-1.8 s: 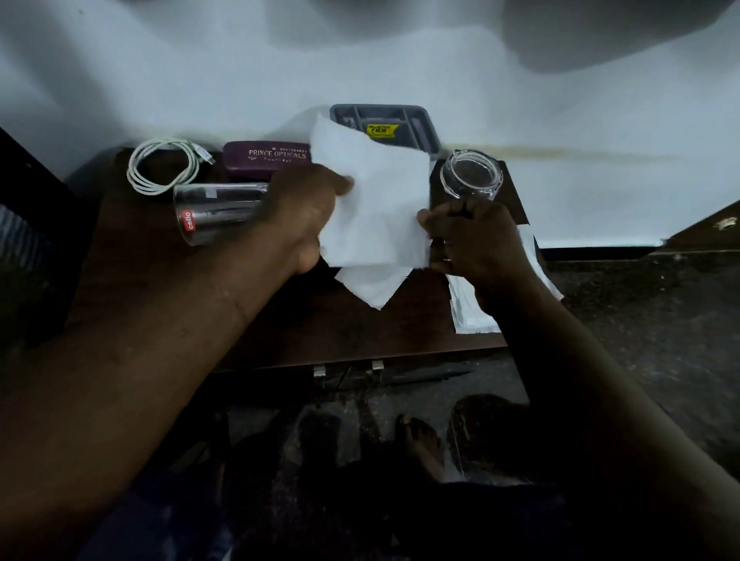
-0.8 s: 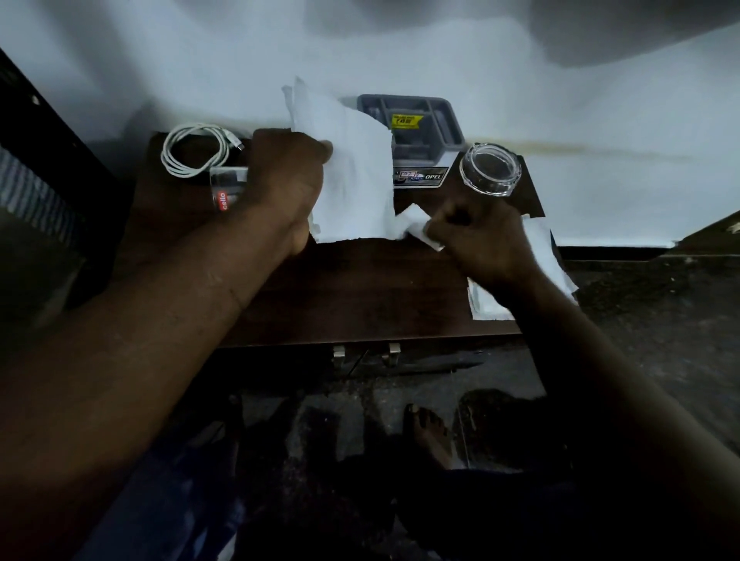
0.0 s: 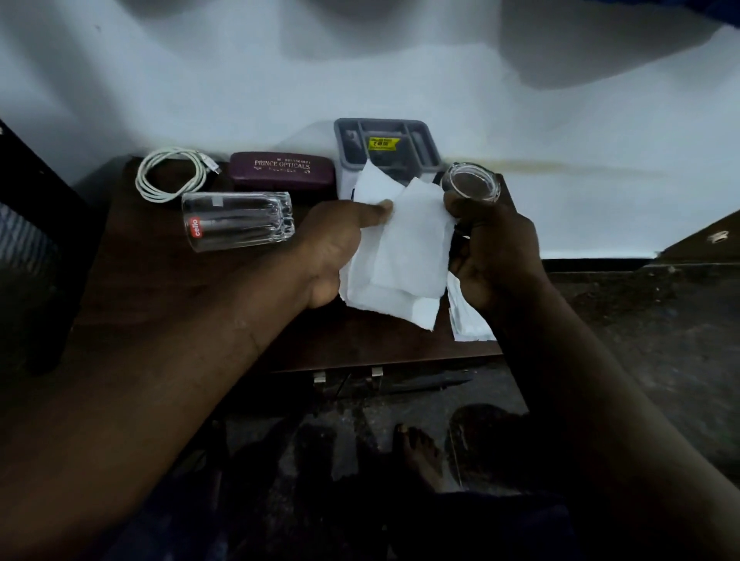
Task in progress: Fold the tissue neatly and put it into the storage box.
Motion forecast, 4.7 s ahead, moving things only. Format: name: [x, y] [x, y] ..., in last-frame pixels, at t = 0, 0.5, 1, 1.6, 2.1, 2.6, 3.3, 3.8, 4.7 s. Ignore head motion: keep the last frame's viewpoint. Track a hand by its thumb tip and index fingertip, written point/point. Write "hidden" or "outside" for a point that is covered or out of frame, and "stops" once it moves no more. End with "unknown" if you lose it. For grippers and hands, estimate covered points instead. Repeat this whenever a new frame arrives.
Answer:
bunch of white tissues: [379, 249] [381, 244] [380, 245] [376, 255] [387, 248] [388, 244] [396, 254] [390, 230] [398, 230]
left hand: [391, 212]/[394, 223] [383, 220]/[387, 221] [384, 219]/[386, 221] [380, 231]/[394, 231] [386, 209]/[398, 219] [376, 210]/[387, 214] [404, 222]/[415, 227] [374, 202]/[381, 203] [397, 222]/[390, 208]
right hand: [445, 202]/[449, 188] [420, 203]/[429, 194] [413, 214]/[431, 211] [409, 229]/[401, 243] [409, 218]/[411, 224] [418, 213]/[430, 215] [404, 215]/[420, 216] [433, 231]/[446, 223] [412, 228]/[427, 215]

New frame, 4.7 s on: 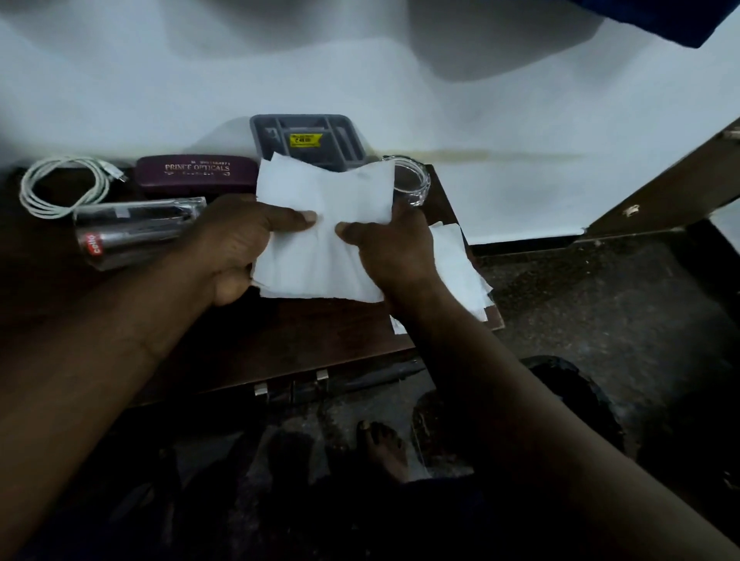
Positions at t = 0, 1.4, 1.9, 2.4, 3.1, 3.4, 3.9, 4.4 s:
bunch of white tissues: [324, 229] [341, 224] [333, 229] [324, 234] [347, 231] [346, 227] [335, 213] [340, 190]
stack of white tissues: [449, 275] [449, 275] [437, 278] [448, 254] [378, 231] [371, 226] hidden hidden
right hand: [338, 225]/[353, 211] [404, 205]/[415, 227] [446, 276]/[472, 277] [449, 245]/[453, 241] [386, 228]/[393, 214] [384, 224]/[393, 215] [386, 194]/[362, 204] [358, 206]/[374, 178]

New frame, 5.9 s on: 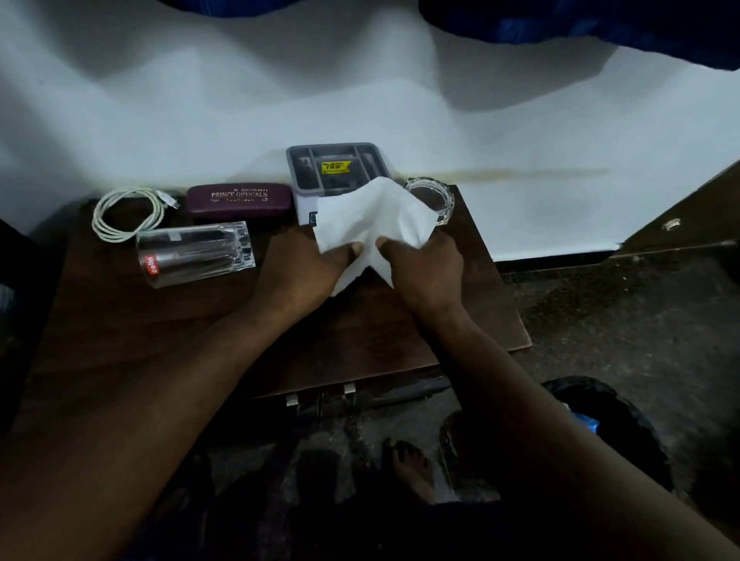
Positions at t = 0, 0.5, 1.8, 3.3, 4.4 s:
bunch of white tissues: [372, 226] [367, 222] [348, 271] [349, 248] [347, 246]
left hand: [355, 242]/[340, 233] [350, 235]/[347, 224] [334, 240]/[338, 232] [326, 205]/[339, 225] [323, 259]/[327, 244]
right hand: [380, 237]/[395, 232] [378, 242]/[383, 231] [370, 248]/[373, 249] [412, 183]/[372, 229] [375, 250]/[378, 254]

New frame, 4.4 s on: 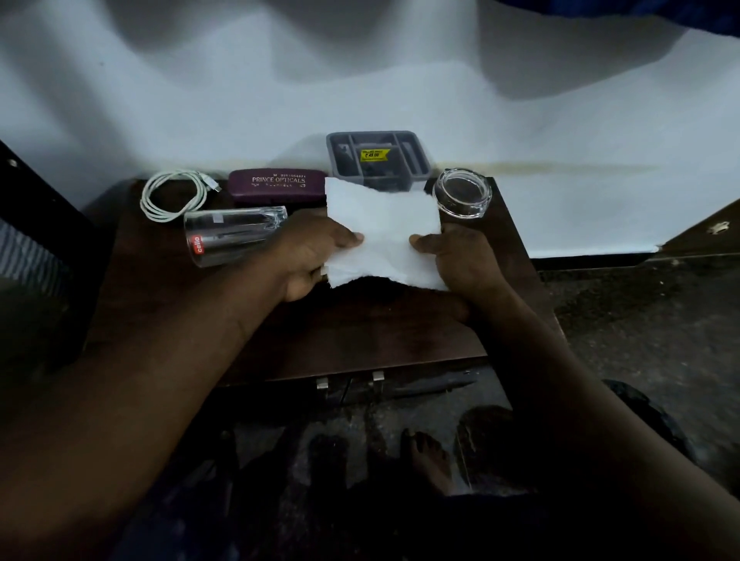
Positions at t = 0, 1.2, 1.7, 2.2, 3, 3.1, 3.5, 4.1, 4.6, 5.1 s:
bunch of white tissues: [384, 235] [378, 207] [352, 196] [369, 208] [375, 214] [372, 189] [386, 73] [382, 76] [384, 87] [386, 95]
left hand: [361, 246]/[365, 232] [330, 160]/[379, 194] [348, 171]/[351, 169] [378, 210]/[376, 191] [351, 245]/[348, 238] [355, 228]/[349, 222] [365, 120]/[346, 81] [358, 125]/[347, 113] [360, 128]/[346, 116] [364, 121]/[353, 121]
right hand: [412, 240]/[414, 245] [409, 230]/[410, 213] [396, 254]/[389, 235] [382, 236]/[387, 221] [385, 240]/[392, 232] [387, 220]/[393, 209] [390, 113]/[404, 114] [386, 111]/[403, 114] [384, 125]/[403, 120] [386, 131]/[406, 126]

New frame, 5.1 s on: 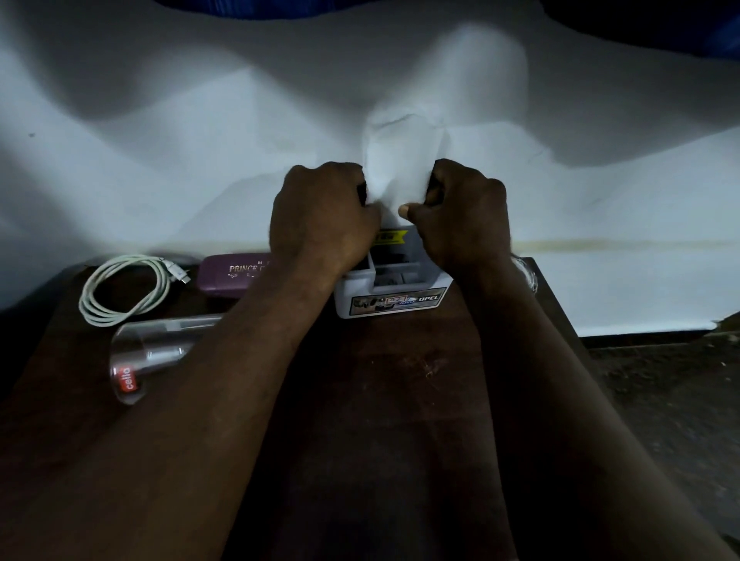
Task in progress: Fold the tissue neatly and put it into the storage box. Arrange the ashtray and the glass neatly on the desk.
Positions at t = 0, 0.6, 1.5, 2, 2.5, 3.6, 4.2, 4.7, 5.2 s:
bunch of white tissues: [402, 168] [390, 176] [389, 188] stops
round glass ashtray: [515, 278] [515, 278] [515, 278] [515, 278] [515, 278] [515, 278] [502, 281] [500, 262] [506, 288]
left hand: [375, 199]/[361, 199] [371, 191]/[345, 212] [378, 183]/[353, 197] [355, 240]/[336, 185] [195, 519]/[186, 463] [444, 390]/[450, 315] [461, 373]/[460, 297] [464, 372]/[452, 293] [460, 375]/[449, 293]
right hand: [402, 209]/[429, 204] [400, 199]/[423, 204] [407, 189]/[422, 186] [417, 188]/[446, 180] [289, 501]/[324, 476] [455, 343]/[462, 337] [467, 288]/[538, 245] [495, 242]/[499, 273] [542, 271]/[489, 277]

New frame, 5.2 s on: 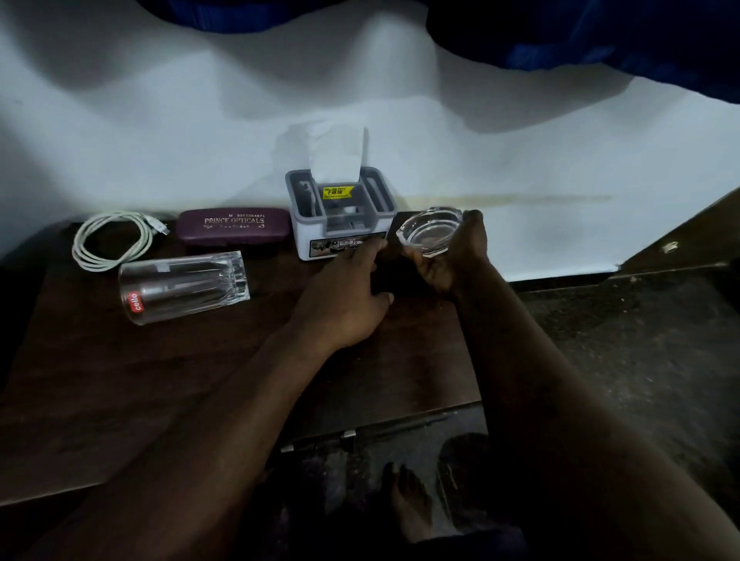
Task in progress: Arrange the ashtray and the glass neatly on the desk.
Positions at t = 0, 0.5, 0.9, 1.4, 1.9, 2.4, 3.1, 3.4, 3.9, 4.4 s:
round glass ashtray: [431, 230] [416, 230] [415, 230] [421, 227] stops
clear drinking glass with red sticker: [184, 286] [184, 286] [184, 286] [184, 286] [184, 286] [184, 286] [190, 286] [205, 286] [347, 266] [473, 201]
left hand: [393, 293]/[384, 232] [391, 293]/[383, 232] [388, 295]/[381, 235] [349, 271]/[335, 214] [346, 269]/[335, 219] [348, 278]/[340, 234] [195, 304]/[189, 259] [220, 300]/[186, 278] [351, 293]/[346, 252] [438, 287]/[410, 229]
right hand: [457, 216]/[421, 224] [433, 231]/[432, 235] [393, 250]/[410, 233] [417, 252]/[430, 240] [420, 254]/[434, 242] [416, 255]/[450, 228] [255, 331]/[284, 316] [233, 322]/[268, 313] [324, 249]/[334, 264] [446, 187]/[480, 204]

